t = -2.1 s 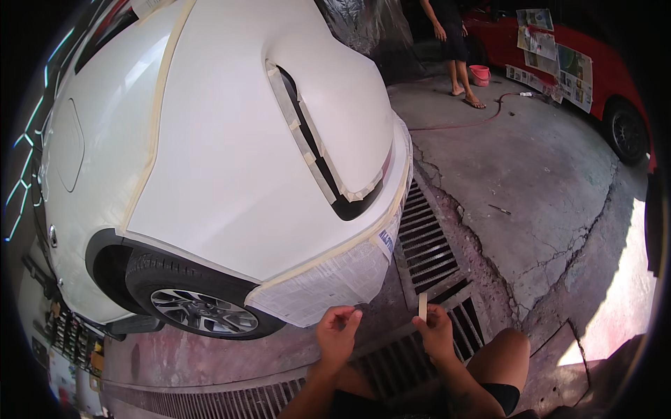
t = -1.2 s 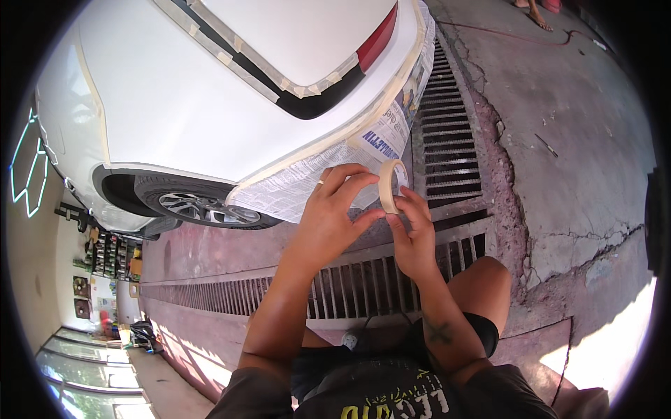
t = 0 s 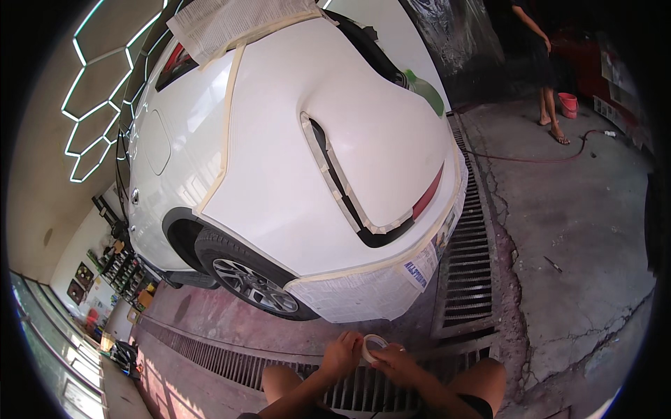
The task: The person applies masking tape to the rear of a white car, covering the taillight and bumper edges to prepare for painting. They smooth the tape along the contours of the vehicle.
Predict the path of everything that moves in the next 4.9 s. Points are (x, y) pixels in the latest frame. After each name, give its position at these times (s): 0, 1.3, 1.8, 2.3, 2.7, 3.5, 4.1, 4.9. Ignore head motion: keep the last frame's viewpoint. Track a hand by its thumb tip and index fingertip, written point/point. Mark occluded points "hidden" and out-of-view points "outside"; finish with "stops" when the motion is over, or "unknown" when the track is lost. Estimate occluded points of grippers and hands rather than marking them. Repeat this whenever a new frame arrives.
roll of beige masking tape: (374, 349) (415, 129) (398, 130) (395, 130) (392, 132) (385, 139) (378, 161) (375, 145)
left hand: (361, 341)/(359, 335) (305, 108)/(294, 103) (305, 112)/(308, 103) (300, 113)/(307, 110) (301, 112)/(304, 114) (297, 117)/(304, 116) (279, 122)/(310, 110) (283, 132)/(310, 117)
right hand: (371, 365)/(366, 355) (338, 145)/(343, 120) (332, 133)/(337, 130) (330, 135)/(334, 133) (330, 140)/(333, 136) (329, 147)/(328, 142) (327, 165)/(328, 147) (316, 155)/(325, 126)

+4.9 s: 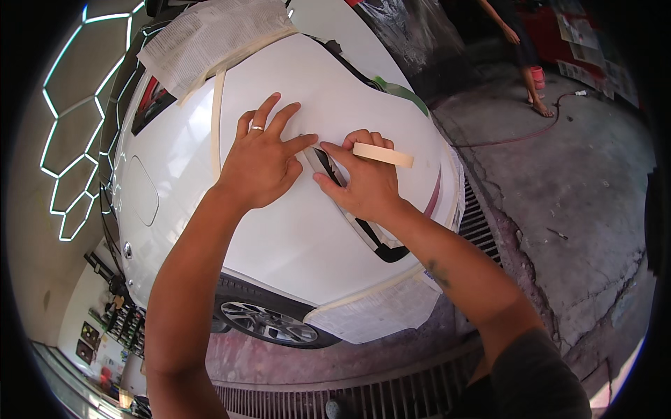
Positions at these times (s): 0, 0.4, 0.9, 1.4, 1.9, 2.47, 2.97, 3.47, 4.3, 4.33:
roll of beige masking tape: (383, 155) (399, 144) (393, 179) (450, 232) (463, 336) (431, 349) (444, 328) (456, 313) (438, 357) (437, 356)
left hand: (285, 157)/(311, 137) (306, 162)/(309, 131) (323, 190)/(319, 149) (326, 184)/(306, 138) (328, 208)/(314, 146) (329, 216)/(333, 153) (306, 200)/(323, 152) (432, 328)/(440, 313) (433, 371)/(428, 352) (432, 372)/(427, 353)
right hand: (323, 176)/(327, 144) (328, 177)/(333, 136) (341, 206)/(333, 169) (381, 252)/(378, 216) (428, 346)/(434, 329) (419, 352)/(439, 325) (432, 337)/(434, 334) (448, 335)/(450, 326) (428, 376)/(430, 365) (428, 376)/(429, 365)

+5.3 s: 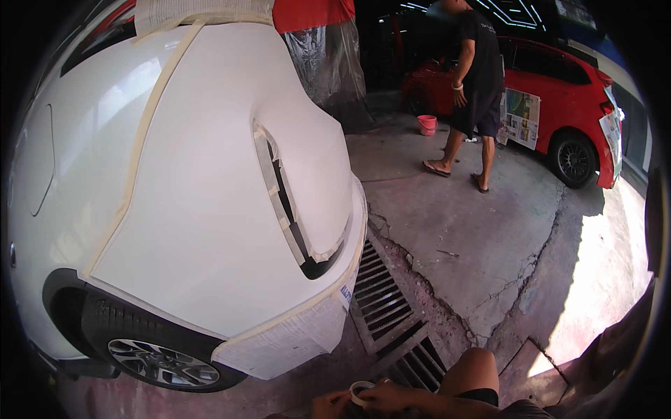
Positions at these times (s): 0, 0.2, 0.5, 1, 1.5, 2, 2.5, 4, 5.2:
roll of beige masking tape: (363, 393) (361, 402) (356, 408) (366, 372) (375, 337) (427, 295) (369, 280) (353, 288) (352, 283)
short strip of masking tape: hidden hidden hidden hidden (354, 342) (321, 315) (312, 295) (303, 268) (301, 270)
left hand: (350, 400)/(343, 389) (349, 407)/(342, 400) (341, 408)/(340, 406) (348, 379)/(347, 378) (338, 345)/(334, 345) (305, 321)/(299, 319) (300, 295)/(305, 284) (283, 270)/(300, 261) (284, 260)/(299, 254)
right hand: (362, 407)/(360, 400) (361, 418)/(360, 410) outside/(358, 416) (369, 381)/(359, 361) (372, 332)/(369, 305) (428, 276)/(435, 266) (320, 301)/(323, 293) (307, 285)/(311, 281) (305, 282)/(309, 278)

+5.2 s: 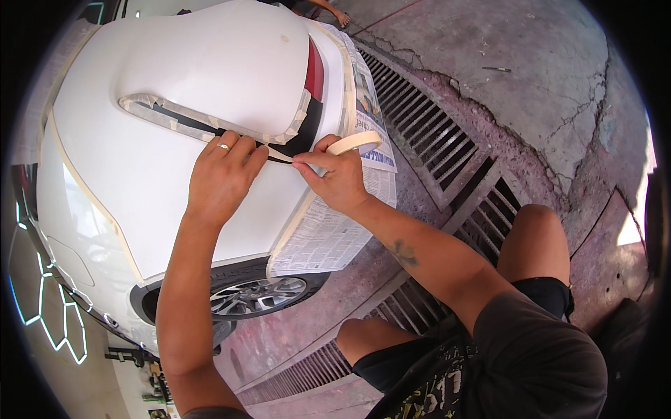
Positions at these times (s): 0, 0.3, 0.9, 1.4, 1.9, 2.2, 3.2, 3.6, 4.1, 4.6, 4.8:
roll of beige masking tape: (354, 144) (350, 150) (347, 152) (347, 154) (346, 152) (346, 152) (349, 145) (384, 150) (349, 120) (339, 115) (336, 115)
short strip of masking tape: (279, 160) (275, 163) (274, 165) (275, 165) (275, 165) (275, 165) (276, 162) (276, 160) (283, 155) (288, 149) (290, 146)
left hand: (250, 164)/(260, 149) (244, 175)/(254, 160) (243, 177)/(252, 162) (245, 174)/(252, 164) (246, 170)/(253, 163) (247, 169)/(254, 162) (253, 159)/(257, 154) (252, 146)/(250, 144) (408, 279)/(404, 274) (433, 278)/(426, 263) (431, 274)/(424, 259)
right hand: (297, 168)/(297, 162) (297, 175)/(295, 170) (295, 173)/(294, 169) (296, 176)/(294, 172) (295, 174)/(294, 170) (294, 173)/(295, 170) (296, 169)/(300, 168) (318, 156)/(326, 148) (310, 158)/(312, 159) (310, 153)/(312, 156) (312, 152)/(315, 154)

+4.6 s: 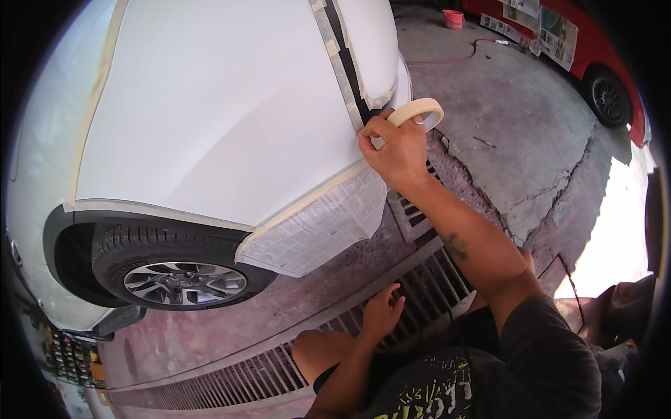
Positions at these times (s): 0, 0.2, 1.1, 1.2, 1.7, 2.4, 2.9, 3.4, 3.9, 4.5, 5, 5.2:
roll of beige masking tape: (417, 115) (414, 114) (418, 68) (449, 73) (430, 105) (447, 123) (472, 133) (421, 226) (436, 222) (429, 239) (409, 265) (406, 267)
left hand: (403, 300)/(397, 286) (402, 296)/(395, 281) (398, 293)/(390, 278) (397, 293)/(388, 278) (394, 294)/(386, 281) (397, 295)/(388, 280) (398, 292)/(390, 281) (381, 255)/(375, 254) (432, 243)/(432, 217) (419, 253)/(414, 239) (396, 262)/(392, 259) (392, 271)/(388, 266)
right hand: (364, 135)/(370, 137) (366, 135)/(371, 137) (356, 88)/(371, 92) (369, 69)/(389, 80) (351, 100)/(388, 110) (361, 126)/(402, 119) (401, 133)/(430, 123) (424, 246)/(422, 221) (433, 248)/(430, 230) (424, 265)/(422, 250) (409, 290)/(406, 276) (413, 287)/(409, 276)

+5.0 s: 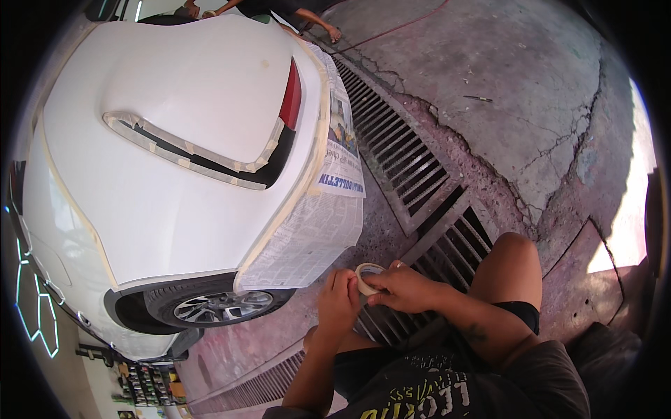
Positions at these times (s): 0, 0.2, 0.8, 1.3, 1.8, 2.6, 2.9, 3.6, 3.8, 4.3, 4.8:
roll of beige masking tape: (370, 279) (367, 281) (356, 244) (372, 160) (329, 151) (330, 144) (329, 146) (325, 149) (325, 149) (322, 148) (336, 137)
short strip of masking tape: hidden hidden (330, 257) (300, 221) (282, 205) (278, 184) (276, 183) (279, 182) stops
left hand: (355, 278)/(352, 275) (354, 286)/(352, 280) (318, 262)/(315, 265) (287, 231)/(280, 232) (268, 212)/(266, 201) (263, 204)/(268, 198) (269, 204)/(268, 194) (267, 204)/(271, 191) stops
right hand: (370, 303)/(369, 289) (372, 301)/(371, 289) (342, 243)/(331, 221) (330, 185)/(327, 171) (298, 201)/(297, 195) (305, 178)/(294, 178) (302, 179)/(295, 179) (299, 182)/(294, 181) (298, 180)/(293, 179) (296, 179)/(292, 176) (299, 176)/(293, 169)

